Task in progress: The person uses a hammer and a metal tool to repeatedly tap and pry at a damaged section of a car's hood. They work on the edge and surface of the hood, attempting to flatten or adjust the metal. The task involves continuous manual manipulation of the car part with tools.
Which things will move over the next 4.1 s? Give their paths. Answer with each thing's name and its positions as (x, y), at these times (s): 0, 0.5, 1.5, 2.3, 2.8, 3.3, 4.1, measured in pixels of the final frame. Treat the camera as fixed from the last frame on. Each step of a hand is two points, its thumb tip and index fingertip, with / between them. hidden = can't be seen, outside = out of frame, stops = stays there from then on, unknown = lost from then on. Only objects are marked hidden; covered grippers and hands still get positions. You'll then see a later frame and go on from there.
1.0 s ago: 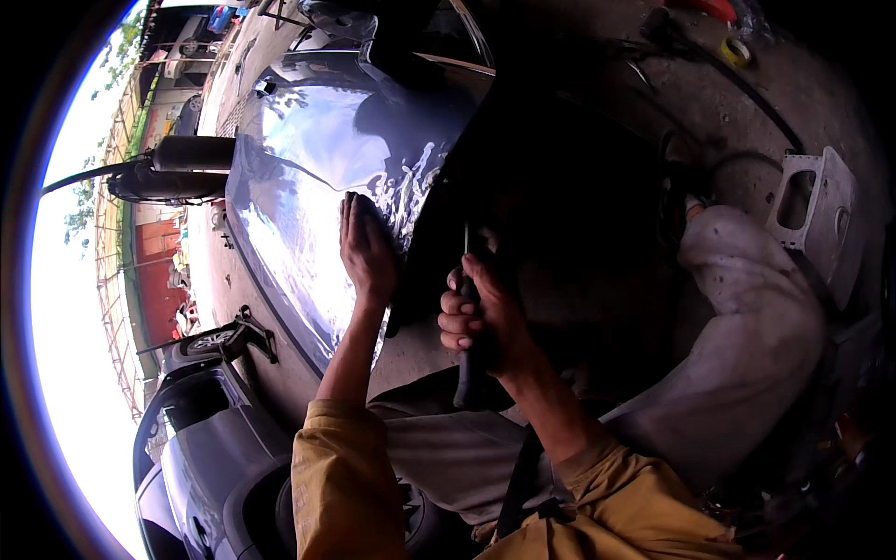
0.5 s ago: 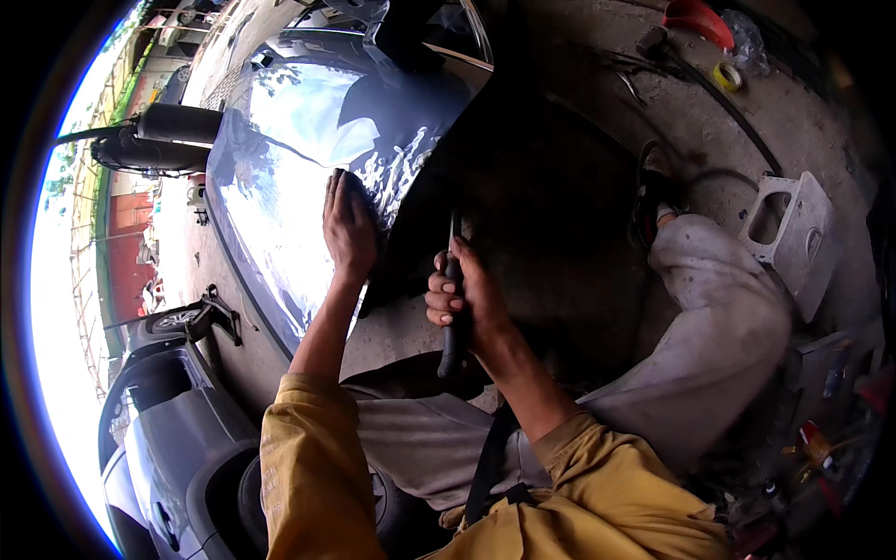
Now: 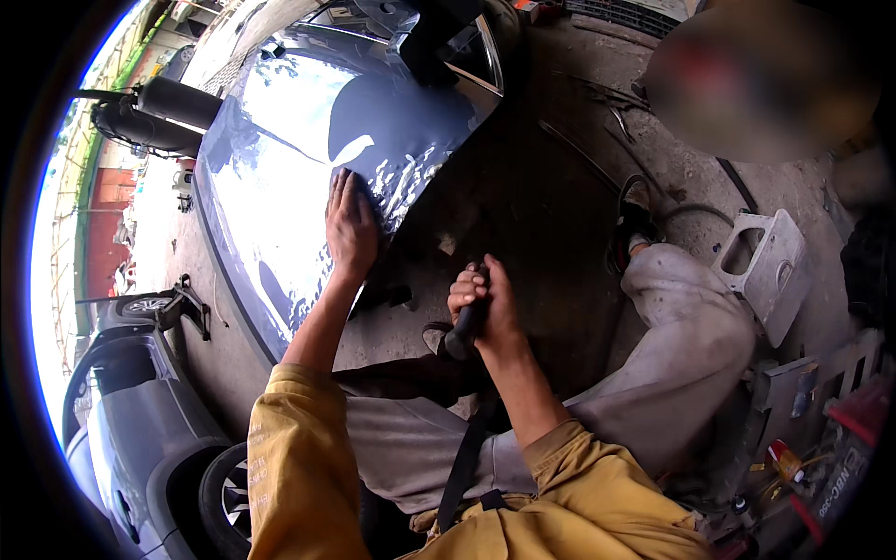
black-handled body hammer: (473, 301) (481, 270) (476, 266) (457, 277) (487, 287) (464, 305) (463, 307)
left hand: (358, 194)/(351, 173) (366, 188)/(357, 167) (362, 203)/(353, 179) (367, 194)/(357, 170) (375, 200)/(366, 173) (372, 197)/(366, 171) (318, 248)/(306, 218)
right hand: (487, 253)/(481, 273) (510, 241)/(501, 250) (485, 234)/(475, 255) (465, 243)/(451, 265) (515, 251)/(500, 268) (492, 262)/(478, 279) (472, 282)/(455, 302)

